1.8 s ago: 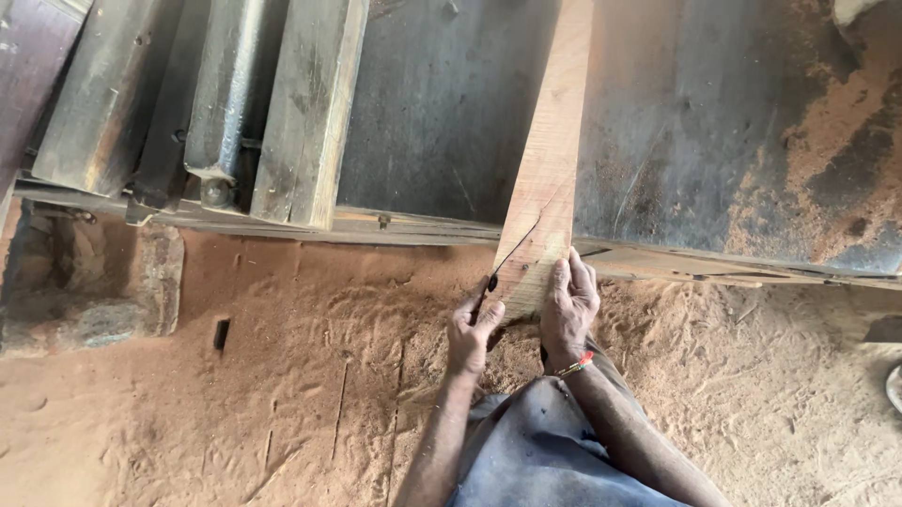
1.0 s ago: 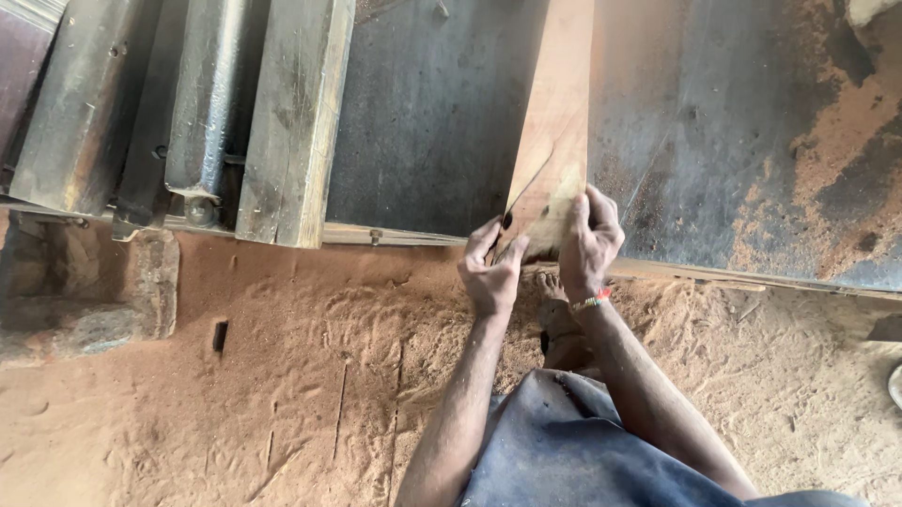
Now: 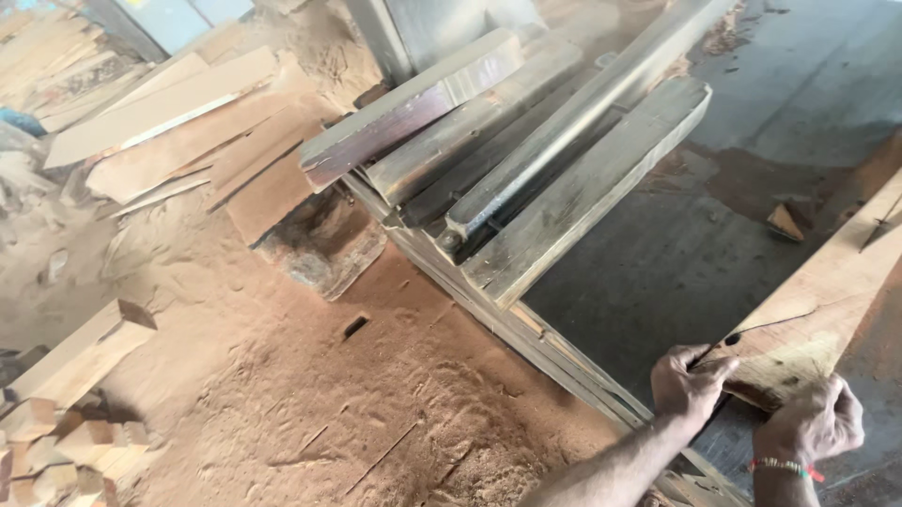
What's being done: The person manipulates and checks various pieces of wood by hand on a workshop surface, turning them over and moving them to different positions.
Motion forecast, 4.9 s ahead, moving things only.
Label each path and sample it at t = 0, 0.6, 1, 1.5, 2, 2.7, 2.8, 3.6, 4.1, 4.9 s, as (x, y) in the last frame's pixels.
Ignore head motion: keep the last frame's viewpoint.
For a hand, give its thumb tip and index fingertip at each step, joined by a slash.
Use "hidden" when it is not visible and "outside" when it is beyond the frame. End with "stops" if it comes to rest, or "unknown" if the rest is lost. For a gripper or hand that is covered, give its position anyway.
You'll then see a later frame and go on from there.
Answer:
pale plank with a crack: (832, 296) (869, 276) (899, 285) hidden hidden hidden hidden hidden hidden hidden
pale plank with two dark knots: hidden hidden outside outside outside outside (770, 487) (796, 449) (815, 416) (840, 371)
left hand: (733, 360)/(713, 346) (753, 349)/(737, 337) (736, 352)/(711, 333) (710, 488)/(708, 471) outside outside outside outside (684, 505)/(670, 481) (747, 422)/(716, 395)
right hand: (830, 380)/(823, 371) (838, 390)/(847, 387) outside outside outside outside outside outside outside (858, 437)/(882, 436)

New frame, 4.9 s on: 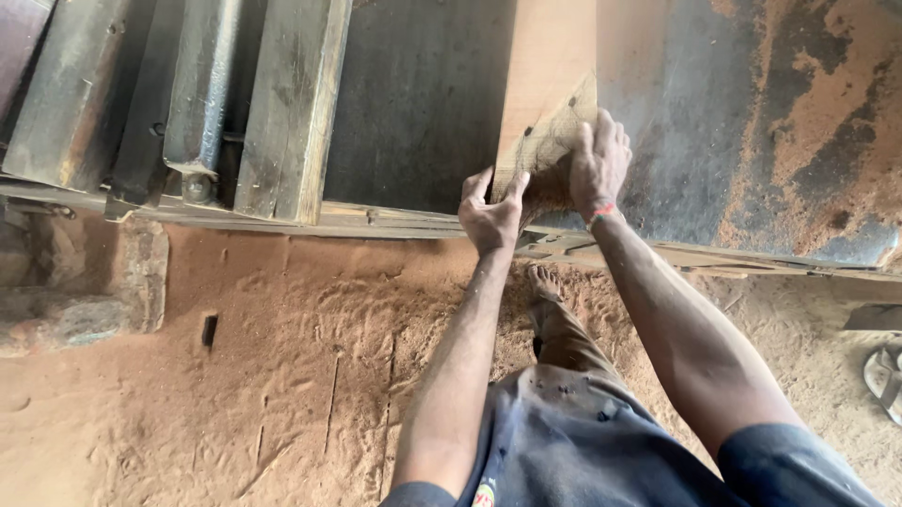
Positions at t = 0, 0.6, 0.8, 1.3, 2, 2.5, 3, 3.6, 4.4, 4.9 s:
pale plank with two dark knots: (550, 85) (553, 65) (550, 41) outside hidden hidden hidden hidden hidden hidden
narrow slab with dark bark: hidden hidden hidden hidden (785, 10) (673, 205) (525, 249) (545, 169) (554, 106) (546, 96)
left hand: (519, 175)/(491, 171) (504, 132)/(502, 141) (492, 97)/(498, 119) (466, 120)/(460, 115) (558, 191)/(544, 210) (595, 367)/(578, 327) (491, 395)/(483, 353) (515, 316)/(493, 282) (529, 245)/(497, 227) (521, 207)/(486, 187)
right hand: (584, 128)/(597, 116) (592, 105)/(598, 95) (593, 68)/(596, 63) (758, 86)/(778, 65) (731, 65)/(761, 55) (651, 315)/(590, 304) (537, 354)/(536, 350) (513, 293)/(596, 251) (529, 205)/(589, 167) (532, 179)/(587, 139)

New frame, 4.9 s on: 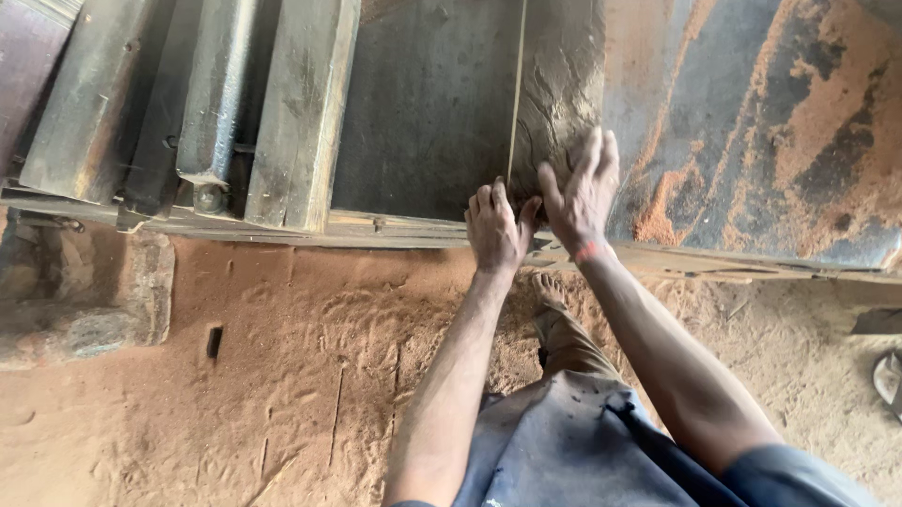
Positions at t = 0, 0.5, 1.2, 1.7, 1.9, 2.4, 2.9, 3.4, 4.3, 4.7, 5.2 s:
narrow slab with dark bark: (558, 92) (560, 100) (556, 78) (550, 38) (548, 22) (651, 37) (754, 52) (700, 138) (546, 158) (549, 142) (557, 80)
left hand: (533, 200)/(499, 180) (533, 205)/(501, 176) (530, 156)/(500, 130) (516, 83)/(494, 74) (489, 79)/(471, 74) (484, 307)/(490, 322) (536, 355)/(531, 349) (609, 313)/(596, 295) (534, 342)/(508, 319) (531, 319)/(503, 299) (551, 201)/(522, 202)
right hand: (544, 172)/(597, 133) (544, 226)/(585, 185) (543, 178)/(580, 137) (559, 175)/(575, 133) (575, 202)/(580, 166) (628, 269)/(626, 260) (742, 122)/(812, 74) (667, 198)/(715, 152) (489, 280)/(566, 226) (509, 267)/(550, 210) (529, 164)/(536, 110)

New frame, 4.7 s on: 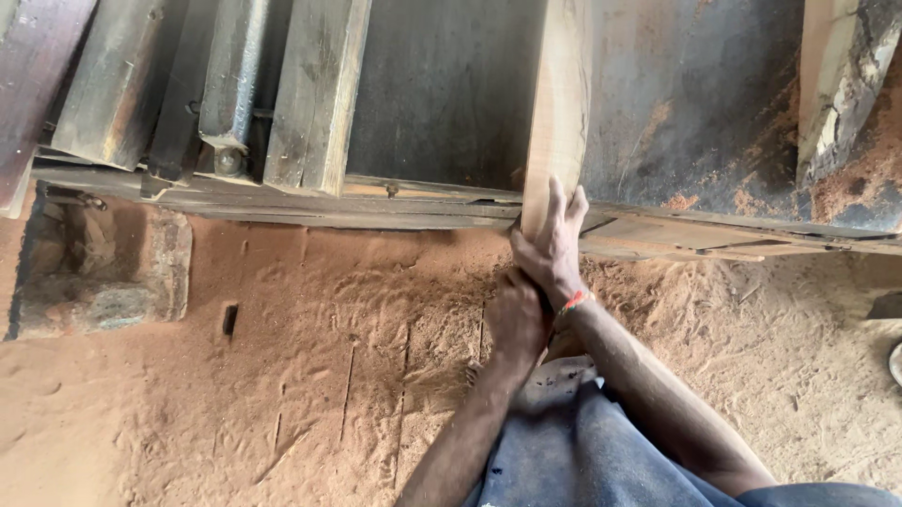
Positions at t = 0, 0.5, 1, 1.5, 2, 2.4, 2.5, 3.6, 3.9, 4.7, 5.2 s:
narrow slab with dark bark: (558, 113) (566, 55) (562, 43) (564, 39) (539, 6) hidden hidden hidden hidden hidden hidden
pointed bark-edged wood piece: (843, 82) (843, 82) (843, 82) (843, 82) (843, 82) (767, 88) (715, 107) (558, 91) (558, 65) (562, 46) (553, 20)
left hand: (540, 285)/(513, 266) (560, 170)/(532, 172) (554, 141)/(527, 140) (548, 117)/(530, 121) (548, 62)/(514, 59) (608, 208)/(586, 189) (645, 241)/(599, 206) (564, 229)/(536, 205) (563, 177)/(531, 155) (551, 121)/(527, 135) (525, 70)/(522, 94)
right hand: (519, 234)/(559, 176) (538, 136)/(546, 81) (549, 102)/(564, 84) (554, 88)/(562, 70) (701, 87)/(726, 60) (729, 125)/(823, 77) (665, 167)/(748, 127) (525, 195)/(570, 141) (529, 141)/(569, 84) (560, 101)/(563, 79) (558, 52)/(555, 36)

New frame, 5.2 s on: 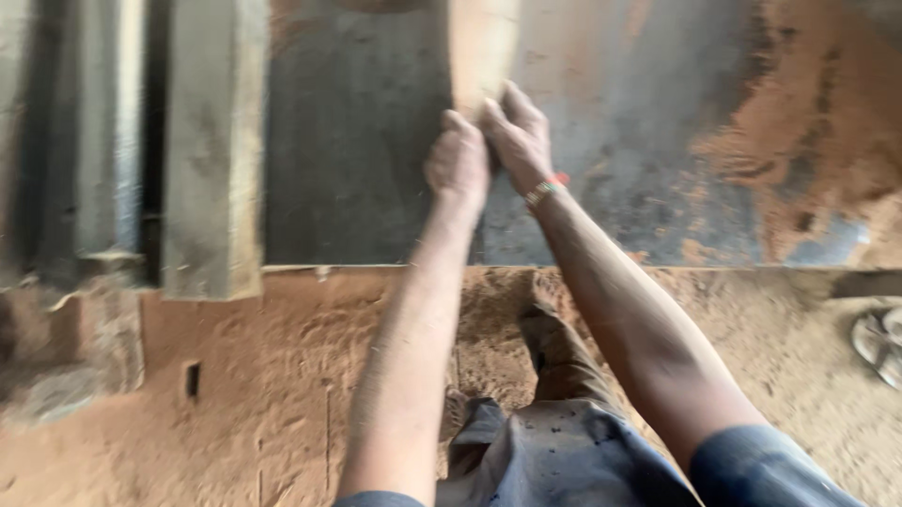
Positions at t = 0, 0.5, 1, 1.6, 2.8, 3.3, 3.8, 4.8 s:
pointed bark-edged wood piece: (482, 54) (488, 28) hidden hidden hidden hidden hidden hidden
thick rough half log: (891, 28) (891, 28) (870, 21) (708, 239) (527, 311) (528, 271) (529, 203) (521, 141)
left hand: (458, 115)/(461, 135) (439, 265)/(428, 275) (344, 321)/(359, 327) (545, 288)/(577, 286) (544, 454)/(488, 396) (554, 423)/(484, 364) (551, 357)/(476, 300) (541, 248)/(451, 195)

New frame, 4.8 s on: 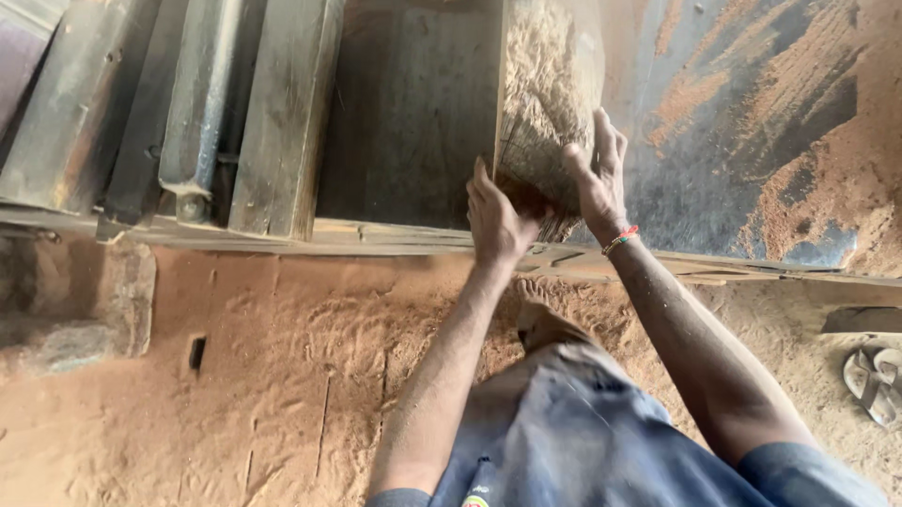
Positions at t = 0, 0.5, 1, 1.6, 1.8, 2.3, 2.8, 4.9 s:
thick rough half log: (550, 92) (548, 91) (549, 80) (546, 90) (547, 83) (549, 62) (547, 39) hidden
left hand: (552, 212)/(475, 156) (566, 233)/(488, 178) (573, 211)/(489, 153) (573, 200)/(489, 140) (574, 193)/(490, 134) (575, 169)/(492, 108) (571, 136)/(489, 76) (485, 114)/(480, 110)
right hand: (571, 152)/(605, 110) (607, 127)/(611, 118) (606, 97)/(607, 90) (606, 79)/(606, 74) (607, 74)/(596, 79) (610, 45)/(596, 58) (606, 11)/(590, 26) unknown

